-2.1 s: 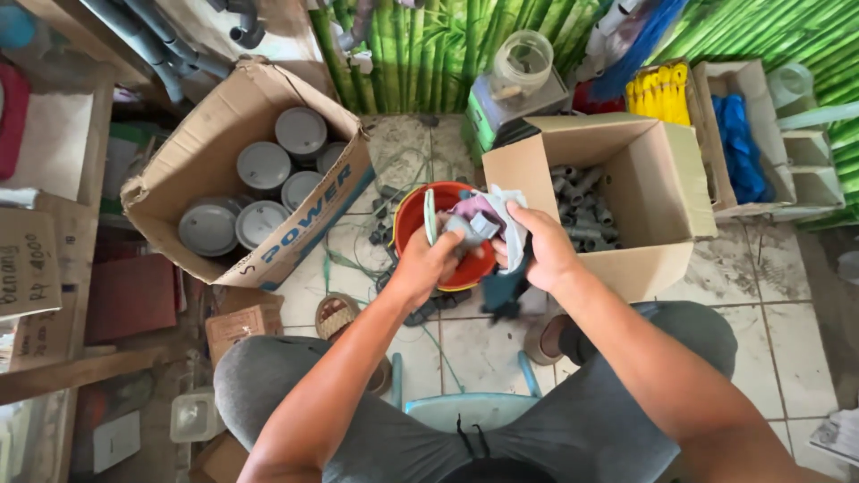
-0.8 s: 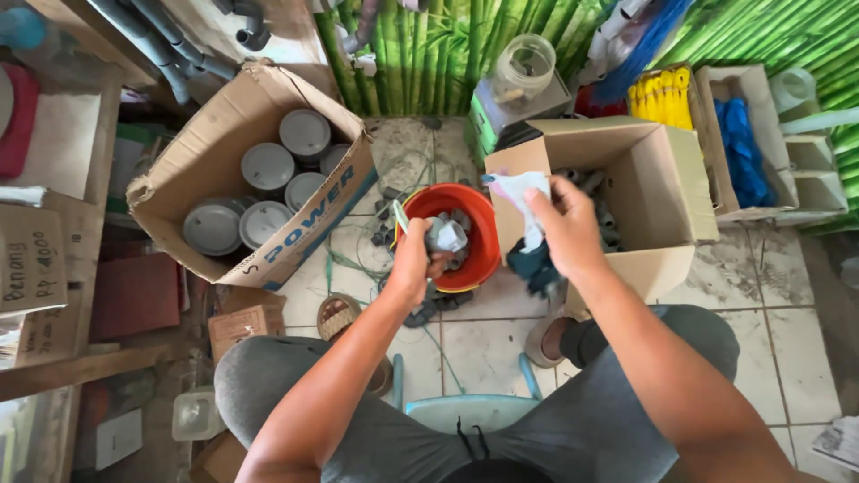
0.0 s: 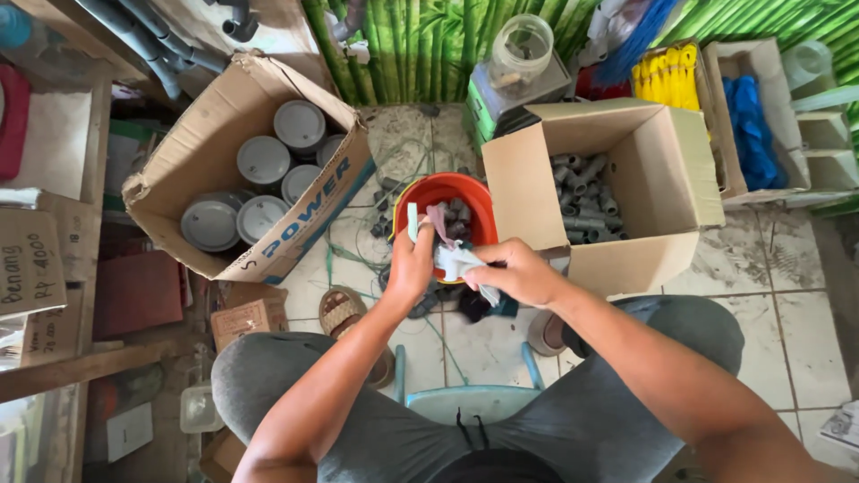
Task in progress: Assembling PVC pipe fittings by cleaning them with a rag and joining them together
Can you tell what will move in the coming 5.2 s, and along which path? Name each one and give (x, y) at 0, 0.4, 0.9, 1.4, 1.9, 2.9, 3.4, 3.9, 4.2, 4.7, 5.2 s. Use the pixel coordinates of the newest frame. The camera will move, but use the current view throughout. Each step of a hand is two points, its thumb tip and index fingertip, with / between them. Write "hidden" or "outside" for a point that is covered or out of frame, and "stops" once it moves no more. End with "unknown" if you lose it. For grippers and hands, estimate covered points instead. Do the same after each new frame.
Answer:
multicolored rag bundle: (470, 272) (456, 261) (516, 253) (519, 234) (518, 246) (497, 243) (496, 250) (494, 261) (494, 254) (492, 256) (492, 226)
pale green toothbrush: (412, 223) (413, 223) (394, 204) (431, 186) (469, 213) (465, 205) (468, 223) hidden hidden hidden hidden
gray PVC elbow fitting: (444, 258) (440, 252) (434, 235) (510, 185) (508, 191) (513, 191) (507, 201) (492, 213) (481, 227) (456, 219) (465, 228)
left hand: (428, 224)/(440, 235) (425, 218)/(430, 234) (424, 201)/(447, 232) (415, 203)/(436, 203) (450, 219)/(449, 211) (440, 211)/(449, 214) (456, 228)/(459, 207) (456, 231)/(455, 196) (458, 224)/(478, 202) (440, 210)/(456, 235) (462, 214)/(465, 244)
right hand: (465, 277)/(469, 287) (466, 272)/(463, 270) (492, 215)/(504, 221) (540, 181)/(525, 185) (530, 182)/(522, 212) (488, 203)/(494, 178) (488, 210)/(491, 201) (471, 217)/(477, 206) (458, 248)/(483, 231) (481, 223)/(477, 215) (488, 225)/(482, 230)

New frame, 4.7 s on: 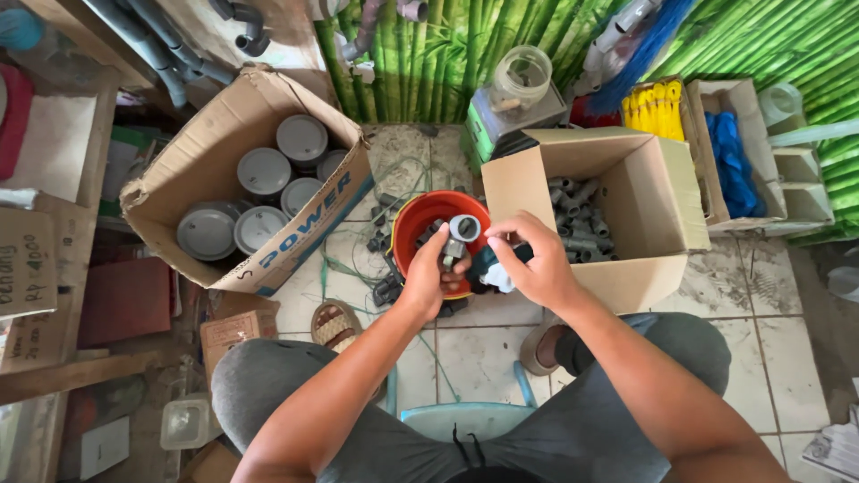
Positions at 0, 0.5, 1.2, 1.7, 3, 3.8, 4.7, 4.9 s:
multicolored rag bundle: (497, 271) (495, 242) (502, 265) (521, 283) hidden (470, 283) (517, 242) (523, 194)
pale green toothbrush: hidden hidden (474, 245) (492, 273) (450, 225) (355, 191) (386, 195) (393, 197)
gray PVC elbow fitting: (460, 235) (468, 243) (445, 260) (451, 298) hidden hidden hidden hidden
gray PVC elbow fitting: hidden hidden hidden hidden hidden (441, 230) (451, 203) (461, 217)
left hand: (445, 225)/(460, 250) (465, 231)/(467, 260) (445, 277)/(440, 250) (465, 327)/(463, 261) (436, 253)/(420, 242) (394, 210)/(417, 213) (444, 216)/(437, 212) (448, 216)/(446, 215)
right hand: (486, 239)/(483, 231) (492, 242)/(486, 246) (495, 233)/(496, 231) (498, 259)/(500, 259) (451, 227)/(448, 217) (435, 254)/(445, 222) (537, 233)/(537, 180) (522, 195)/(544, 166)

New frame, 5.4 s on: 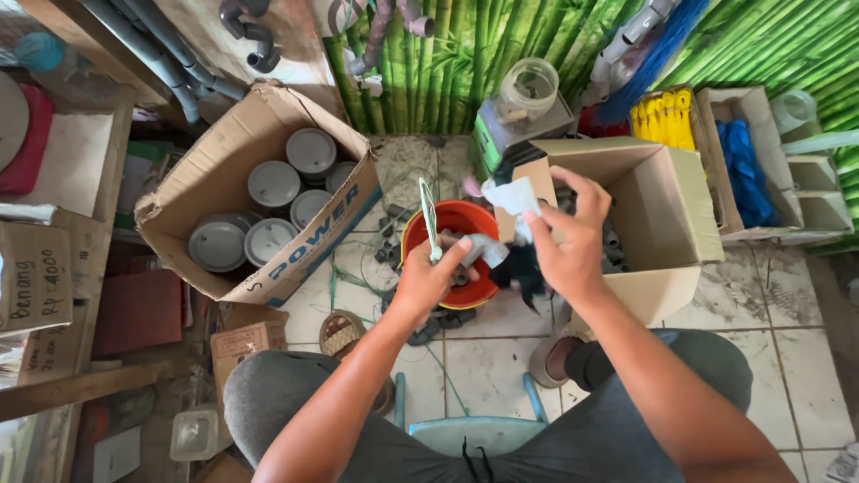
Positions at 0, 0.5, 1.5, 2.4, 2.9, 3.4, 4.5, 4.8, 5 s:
multicolored rag bundle: (515, 225) (466, 250) (493, 286) (489, 243) (477, 258) (468, 256) (466, 272) (477, 289) (482, 284)
pale green toothbrush: (429, 219) (420, 220) (433, 239) (420, 229) (390, 229) (423, 235) (415, 222) (425, 218) (419, 215)
gray PVC elbow fitting: (483, 250) hidden hidden (470, 243) hidden hidden hidden (467, 262) (467, 257)
left hand: (469, 243)/(467, 250) (460, 245)/(455, 237) (467, 245)/(478, 233) (478, 253)/(471, 250) (439, 236)/(446, 248) (461, 250)/(454, 240) (453, 240)/(462, 243) (456, 240)/(463, 235) (455, 240)/(463, 256)
right hand: (528, 207)/(530, 205) (492, 239)/(480, 251) (490, 252)/(488, 278) (481, 241)/(491, 245) (501, 243)/(492, 221) (469, 270)/(463, 249) (455, 291)/(465, 258) (464, 273)/(479, 270) (459, 271)/(476, 271)

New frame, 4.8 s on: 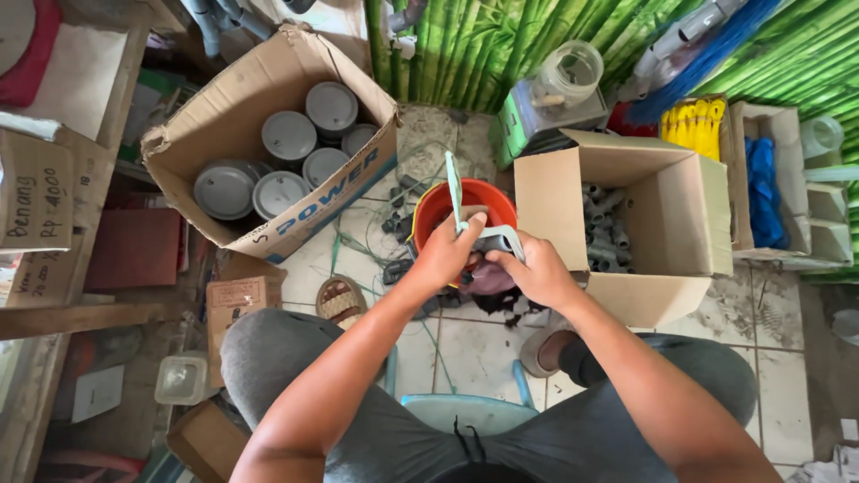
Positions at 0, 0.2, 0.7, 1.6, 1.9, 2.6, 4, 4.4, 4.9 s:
multicolored rag bundle: (497, 271) (505, 266) (548, 240) (544, 244) (520, 242) (502, 278) (501, 251) (499, 294) (536, 228)
pale green toothbrush: (455, 192) (448, 188) (461, 198) (447, 197) (454, 210) (487, 219) (448, 205) (463, 248) (428, 208)
gray PVC elbow fitting: (491, 243) (492, 238) (503, 237) (504, 221) (525, 246) (508, 219) (474, 242) (488, 242) (496, 228)
left hand: (485, 218)/(490, 214) (482, 219)/(486, 236) (504, 253)/(479, 216) (485, 227)/(495, 227) (500, 243)/(501, 225) (511, 244)/(494, 214) (482, 235)/(486, 234) (480, 240)/(486, 230) (471, 220)/(481, 239)
right hand: (486, 254)/(501, 253) (484, 250)/(500, 253) (561, 216)/(552, 181) (548, 207)/(545, 193) (523, 212)/(508, 197) (514, 251)/(508, 221) (503, 272)/(495, 268) (497, 258)/(491, 258) (509, 252)/(513, 259)

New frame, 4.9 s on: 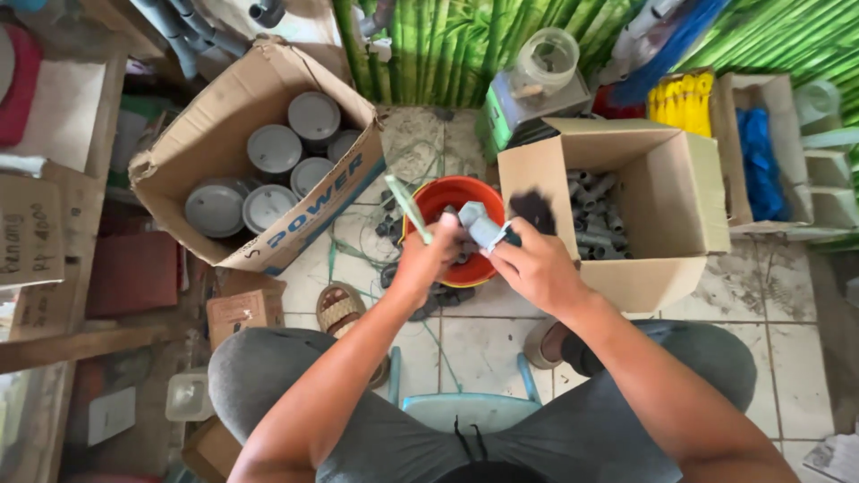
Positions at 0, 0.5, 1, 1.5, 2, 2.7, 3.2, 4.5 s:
multicolored rag bundle: (517, 221) (488, 299) (513, 230) (510, 296) (472, 225) (489, 248) (491, 294) (480, 278)
pale green toothbrush: (409, 209) (426, 212) (434, 203) (469, 228) (410, 200) (420, 202) (430, 229) (410, 199)
gray PVC elbow fitting: (479, 224) (467, 214) (466, 256) (482, 236) (459, 247) (458, 225) (472, 217) (466, 224)
left hand: (453, 219)/(466, 237) (472, 237)/(467, 212) (453, 207)/(476, 275) (477, 252)/(474, 230) (453, 215)/(472, 221) (456, 221)/(461, 233) (463, 232)/(461, 189) (446, 208)/(453, 190)
right hand: (492, 248)/(497, 255) (482, 243)/(474, 239) (483, 284)/(500, 274) (500, 220)/(497, 239) (495, 248)/(464, 232) (482, 262)/(472, 249) (484, 225)/(483, 231) (474, 238)/(462, 225)

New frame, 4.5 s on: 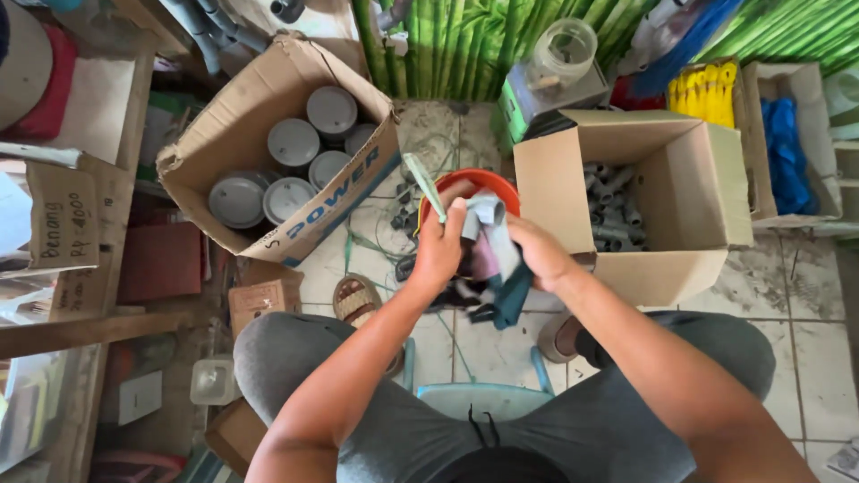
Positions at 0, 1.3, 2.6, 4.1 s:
multicolored rag bundle: (494, 266) (487, 205) (537, 230) (533, 262)
pale green toothbrush: (425, 186) (417, 207) (488, 204) (469, 221)
gray PVC elbow fitting: (481, 212) (463, 238) (554, 164) (502, 215)
left hand: (461, 195)/(468, 178) (452, 215)/(463, 228) (462, 204)/(465, 209) (467, 218)/(479, 211)
right hand: (489, 226)/(476, 213) (488, 229)/(472, 226) (557, 177)/(536, 166) (521, 229)/(517, 219)

